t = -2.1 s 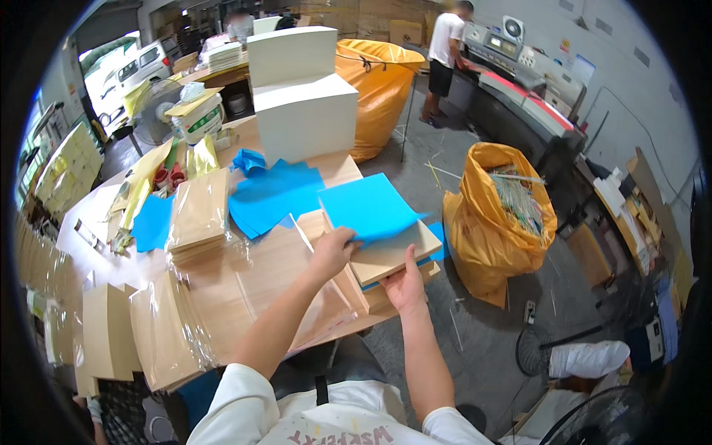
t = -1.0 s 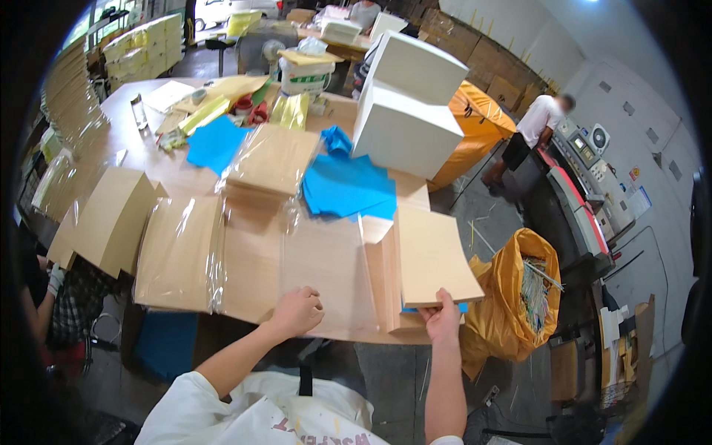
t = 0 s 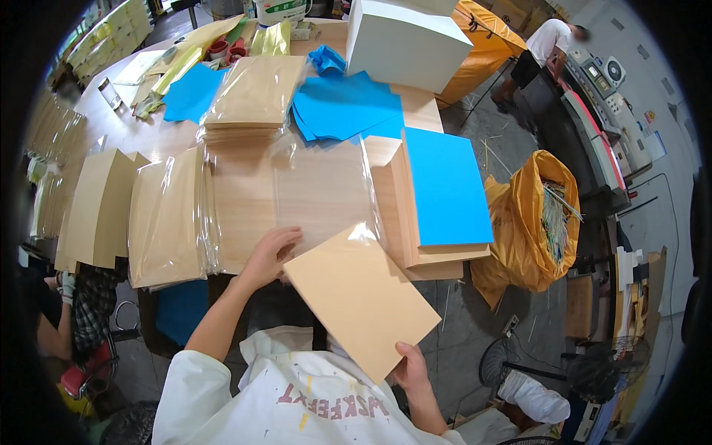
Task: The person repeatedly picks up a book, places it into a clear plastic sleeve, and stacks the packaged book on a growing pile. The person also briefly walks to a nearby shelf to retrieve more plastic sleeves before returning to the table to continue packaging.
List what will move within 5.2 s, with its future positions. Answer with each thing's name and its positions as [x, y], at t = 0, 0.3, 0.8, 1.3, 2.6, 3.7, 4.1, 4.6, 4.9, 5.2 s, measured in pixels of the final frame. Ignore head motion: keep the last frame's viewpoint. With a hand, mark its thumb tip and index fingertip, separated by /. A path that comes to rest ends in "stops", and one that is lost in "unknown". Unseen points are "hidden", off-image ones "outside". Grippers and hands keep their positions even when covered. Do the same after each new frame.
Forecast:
tan paper book: [362, 300] [356, 306] [356, 297] [349, 273] [316, 252] [297, 227] [289, 239] stops
clear plastic sleeve: [325, 197] [325, 197] [322, 195] [317, 195] [314, 229] [301, 235] [301, 238] [302, 239] [302, 238] [307, 238]
left hand: [294, 257]/[297, 237] [288, 251]/[279, 252] [281, 260]/[281, 255] [287, 248]/[308, 242] [297, 291]/[304, 288] [243, 287]/[244, 295] [334, 323]/[334, 315] [333, 335]/[330, 332] [163, 341]/[167, 342] [236, 316]/[231, 301]
right hand: [400, 345]/[389, 329] [395, 351]/[386, 336] [395, 348]/[392, 329] [381, 326]/[376, 312] [336, 314]/[323, 312] [344, 299]/[337, 307] [350, 317]/[339, 323] [346, 289]/[336, 298] [353, 286]/[339, 295] [361, 309]/[363, 291]

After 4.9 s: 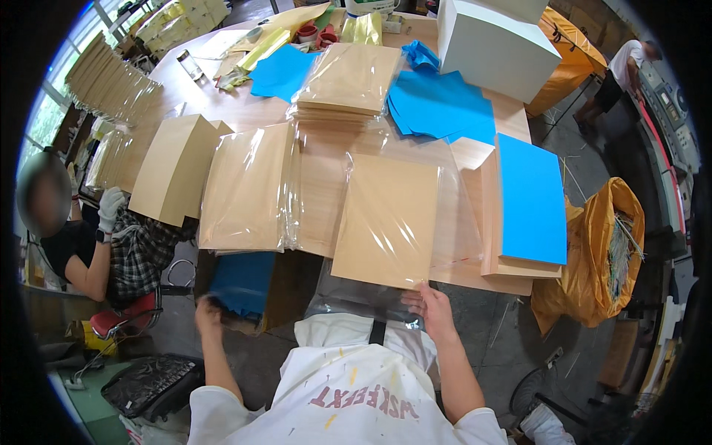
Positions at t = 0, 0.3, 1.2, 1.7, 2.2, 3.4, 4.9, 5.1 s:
tan paper book: [386, 220] [386, 220] [386, 220] [386, 220] [377, 243] [373, 240] [247, 184] [247, 184]
clear plastic sleeve: [384, 228] [390, 228] [381, 239] [380, 240] [377, 245] [375, 239] [247, 184] [247, 184]
left hand: [216, 304]/[221, 306] [301, 294]/[300, 278] [315, 296]/[314, 294] [311, 294]/[309, 293] [309, 282]/[310, 292] [329, 268]/[324, 279] [471, 243]/[480, 210] [495, 260]/[515, 220]
right hand: [426, 283]/[410, 290] [428, 308]/[435, 291] [412, 329]/[414, 303] [411, 323]/[413, 319] [404, 328]/[413, 313] [416, 287]/[407, 294] [436, 305]/[430, 314] [460, 300]/[453, 304]

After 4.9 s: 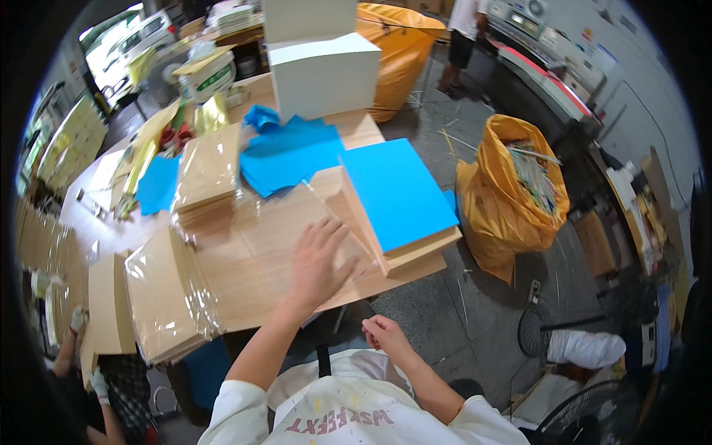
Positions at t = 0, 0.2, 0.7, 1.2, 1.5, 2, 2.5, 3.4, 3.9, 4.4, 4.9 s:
blue paper sheet: [397, 194] [398, 192] [399, 181] [398, 184] [331, 147] [290, 154] stops
tan paper book: [419, 246] [419, 246] [415, 219] [415, 233] [401, 191] [396, 189] [401, 186] [349, 345] [347, 331] [354, 321] [356, 312]
clear plastic sleeve: [300, 239] [300, 239] [300, 239] [300, 239] [300, 239] [300, 239] [284, 251] [284, 246] [278, 242] [276, 240] [273, 244]
left hand: [351, 259]/[342, 228] [388, 260]/[387, 217] [381, 232]/[375, 200] [387, 229]/[386, 206] [306, 186]/[314, 191] [262, 194]/[273, 192] [316, 306]/[309, 292] [290, 284]/[286, 280] [277, 295]/[274, 285] [275, 301]/[277, 301] [295, 321]/[295, 305]
right hand: [364, 323]/[364, 333] [377, 309]/[374, 315] [420, 240]/[418, 231] [439, 212]/[421, 209] [423, 219]/[418, 214] [420, 221]/[417, 214] [424, 216]/[422, 210] [409, 363]/[396, 350] [400, 354]/[388, 342] [404, 351]/[392, 337] [399, 349]/[393, 334]

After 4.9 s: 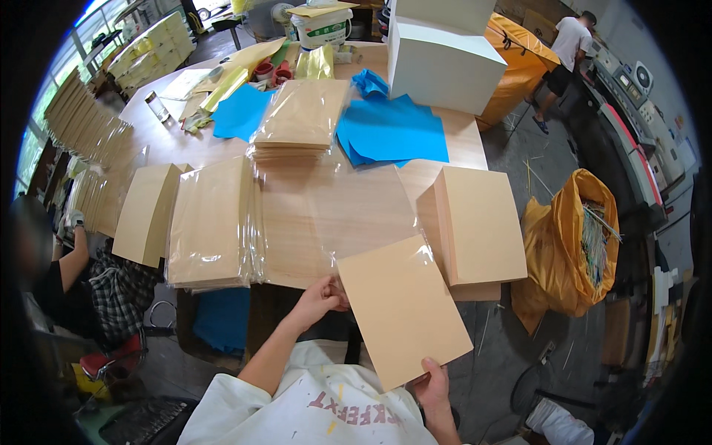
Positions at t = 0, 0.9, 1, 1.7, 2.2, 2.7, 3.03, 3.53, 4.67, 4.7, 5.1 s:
tan paper book: [404, 309] [380, 278] [375, 276] [372, 244] [349, 252] [349, 243] stops
clear plastic sleeve: [367, 217] [369, 238] [366, 241] [372, 246] [348, 259] [347, 251] [344, 251] [342, 253] [345, 250] [345, 250] [348, 256]
left hand: [340, 295]/[346, 279] [334, 269]/[348, 267] [339, 279]/[347, 276] [334, 301]/[342, 296] [303, 303]/[312, 303] [287, 285]/[298, 300] [280, 295]/[279, 296] [372, 343]/[371, 335] [267, 327]/[263, 316] [276, 322]/[270, 308] [292, 315]/[289, 312]
right hand: [427, 360]/[426, 343] [390, 333]/[388, 319] [386, 328]/[384, 315] [367, 306]/[350, 303] [380, 316]/[378, 322] [379, 309]/[373, 315] [376, 318]/[371, 327] [384, 338]/[374, 341] [390, 322]/[391, 304] [389, 322]/[387, 305] [389, 327]/[390, 320]

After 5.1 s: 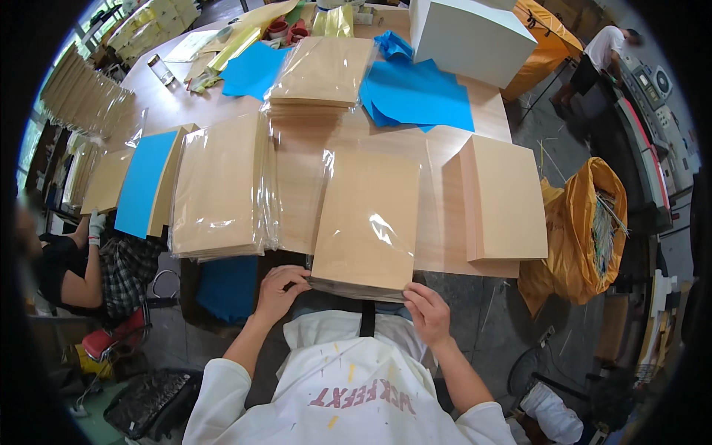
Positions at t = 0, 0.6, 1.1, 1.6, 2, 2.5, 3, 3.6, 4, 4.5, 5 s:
tan paper book: [367, 220] [368, 232] [371, 229] [210, 176] [220, 181] [216, 185] stops
clear plastic sleeve: [367, 222] [367, 232] [371, 228] [210, 175] [220, 181] [216, 185] stops
left hand: [305, 285]/[303, 283] [310, 259]/[322, 264] [332, 262]/[320, 265] [161, 214]/[169, 218] [171, 217]/[173, 213] [407, 242]/[409, 214] [483, 239]/[482, 210] [490, 232]/[490, 199] [471, 251]/[488, 217] [478, 240]/[489, 211] [478, 234]/[500, 206]
right hand: [409, 300]/[410, 293] [418, 274]/[406, 287] [411, 268]/[404, 277] [248, 223]/[263, 222] [307, 250]/[311, 265] [499, 272]/[480, 267] [482, 290]/[469, 287] [486, 277]/[481, 271] [475, 273]/[478, 263] [473, 273]/[469, 264] [465, 269]/[482, 257]

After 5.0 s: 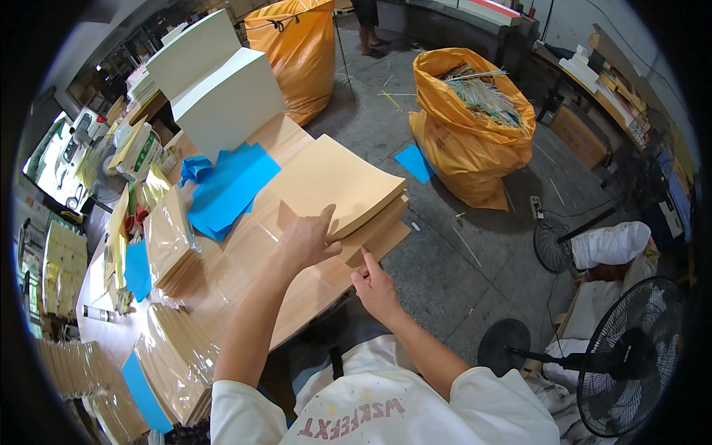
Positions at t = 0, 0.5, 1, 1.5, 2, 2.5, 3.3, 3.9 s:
tan paper book: [339, 184] [338, 185] [337, 189] [337, 183] [354, 185] [363, 352] [353, 319] [349, 309]
clear plastic sleeve: [272, 268] [272, 268] [272, 268] [272, 268] [270, 266] [269, 270] [261, 266] [253, 266]
left hand: [334, 245]/[330, 207] [337, 245]/[329, 211] [349, 250]/[336, 216] [348, 263]/[322, 235] [285, 286]/[273, 272] [283, 310]/[276, 299] [265, 326]/[261, 330] [284, 333]/[286, 324]
right hand: [356, 274]/[365, 250] [356, 269]/[358, 245] [384, 246]/[365, 236] [381, 192]/[375, 194] [402, 215]/[397, 203] [421, 346]/[407, 332] [406, 335]/[393, 324] [398, 334]/[386, 318]

